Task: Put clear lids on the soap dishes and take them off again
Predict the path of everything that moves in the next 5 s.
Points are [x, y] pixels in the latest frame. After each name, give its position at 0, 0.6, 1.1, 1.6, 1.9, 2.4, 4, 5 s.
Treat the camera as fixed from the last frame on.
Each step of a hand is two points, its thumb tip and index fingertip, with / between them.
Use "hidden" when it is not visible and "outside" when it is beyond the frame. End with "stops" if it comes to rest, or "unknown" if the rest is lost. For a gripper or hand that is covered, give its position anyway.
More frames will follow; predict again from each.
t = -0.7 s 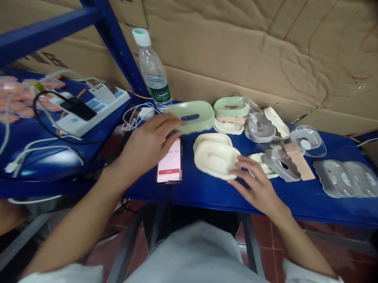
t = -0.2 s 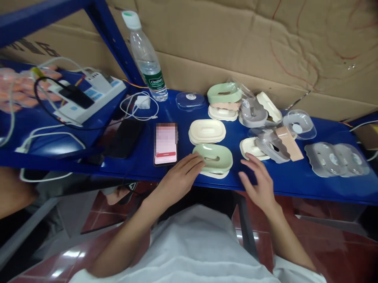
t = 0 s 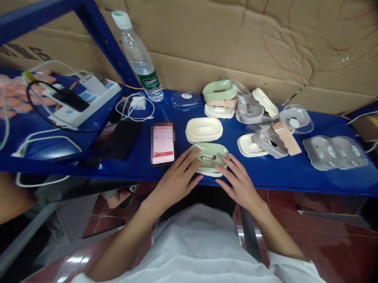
green slotted soap dish: [210, 156] [210, 158] [210, 158] [212, 159] [216, 157] [215, 157] [221, 165] [317, 121]
clear oval lid with sticker: [187, 99] [187, 97] [210, 141] [212, 154] [215, 153] [214, 153] [221, 162] [317, 119]
left hand: [198, 172]/[204, 165] [194, 110]/[191, 93] [199, 156]/[207, 136] [205, 172]/[214, 156] [209, 169]/[218, 153] [209, 171]/[219, 155] [211, 180]/[223, 164] [206, 165]/[213, 157]
right hand: [220, 182]/[215, 169] [217, 177]/[214, 163] [221, 176]/[240, 152] [220, 175]/[221, 156] [221, 174]/[226, 153] [221, 174]/[225, 155] [226, 183]/[228, 160] [317, 117]/[324, 117]

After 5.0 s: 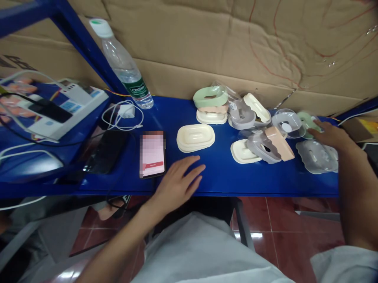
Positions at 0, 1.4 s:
green slotted soap dish: [309, 124] [299, 118]
clear oval lid with sticker: [309, 122] [299, 116]
cream oval soap dish base: [196, 137] [207, 175]
left hand: [198, 175]/[205, 166] [194, 189]/[198, 190]
right hand: [309, 120]/[316, 119] [227, 126]/[227, 111]

